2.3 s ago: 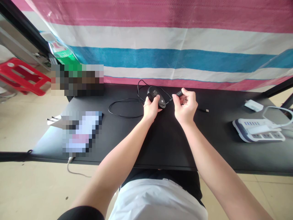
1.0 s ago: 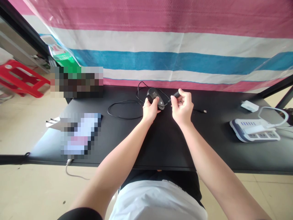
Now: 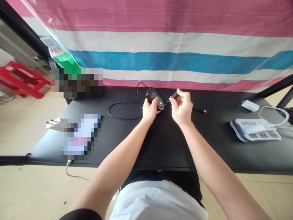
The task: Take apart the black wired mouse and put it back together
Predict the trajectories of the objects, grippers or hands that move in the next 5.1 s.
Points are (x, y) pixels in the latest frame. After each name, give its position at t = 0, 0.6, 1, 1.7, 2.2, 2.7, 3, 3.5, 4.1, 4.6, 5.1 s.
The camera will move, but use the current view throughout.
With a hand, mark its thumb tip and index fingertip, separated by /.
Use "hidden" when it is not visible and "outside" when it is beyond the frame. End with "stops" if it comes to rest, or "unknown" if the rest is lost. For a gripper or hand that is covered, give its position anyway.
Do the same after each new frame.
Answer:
black wired mouse: (155, 98) (154, 98) (154, 99) (154, 99) (155, 99) (154, 99) (154, 98) (153, 98) (151, 98) (148, 97) (146, 95)
black-handled screwdriver: (174, 96) (175, 97) (173, 96) (175, 98) (183, 96) (187, 95) (184, 96) (179, 96) (175, 96) (174, 101) (173, 105)
left hand: (157, 98)/(156, 99) (157, 97)/(155, 99) (157, 97)/(156, 99) (157, 97)/(155, 99) (156, 98)/(155, 98) (153, 99)/(156, 98) (154, 98)/(155, 98) (159, 98)/(155, 99) (158, 100)/(152, 100) (155, 102)/(151, 100) (154, 100)/(149, 96)
right hand: (171, 98)/(175, 92) (170, 98)/(175, 94) (171, 98)/(174, 91) (170, 98)/(176, 95) (182, 94)/(189, 90) (187, 92)/(194, 88) (186, 93)/(191, 88) (180, 95)/(185, 89) (177, 97)/(179, 91) (171, 101)/(172, 101) (169, 100)/(174, 110)

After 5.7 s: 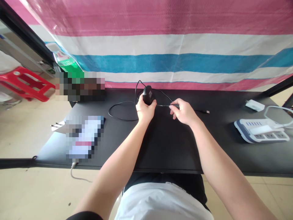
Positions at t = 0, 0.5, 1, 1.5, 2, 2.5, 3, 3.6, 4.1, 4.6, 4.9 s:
right hand: (170, 107)/(171, 107) (170, 103)/(174, 112) (171, 107)/(173, 105) (170, 107)/(170, 105) (169, 104)/(171, 111) (170, 103)/(172, 113) (171, 106)/(172, 104) (168, 108)/(169, 105) (167, 107)/(169, 107) (167, 105)/(171, 113) (166, 105)/(171, 113)

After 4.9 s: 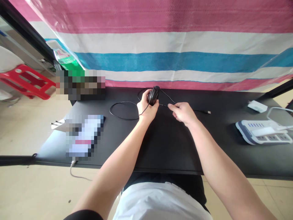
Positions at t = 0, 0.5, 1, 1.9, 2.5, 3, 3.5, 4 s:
black wired mouse: (153, 96) (143, 93) (148, 94) (164, 108) (160, 106) (163, 103) (195, 87) (166, 103)
black-handled screwdriver: (176, 107) (176, 103) (187, 101) (191, 102) stops
left hand: (157, 102)/(152, 91) (152, 95)/(145, 92) (156, 97)/(152, 95) (161, 113)/(166, 100) (156, 109)/(160, 99) (162, 107)/(161, 98) (176, 124)/(179, 111) (147, 93)/(148, 93)
right hand: (167, 105)/(172, 113) (171, 102)/(175, 106) (183, 101)/(186, 101) (190, 104)/(189, 101) (175, 99)/(176, 99) (168, 97)/(164, 97) (188, 93)/(206, 84) (167, 107)/(169, 96)

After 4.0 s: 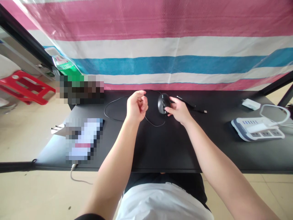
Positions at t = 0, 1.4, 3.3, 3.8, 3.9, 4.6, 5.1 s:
right hand: (164, 108)/(167, 97) (181, 98)/(181, 102) (171, 105)/(171, 107) (170, 105)/(170, 108) (170, 105)/(170, 108) (169, 106)/(166, 107) (170, 110)/(164, 109)

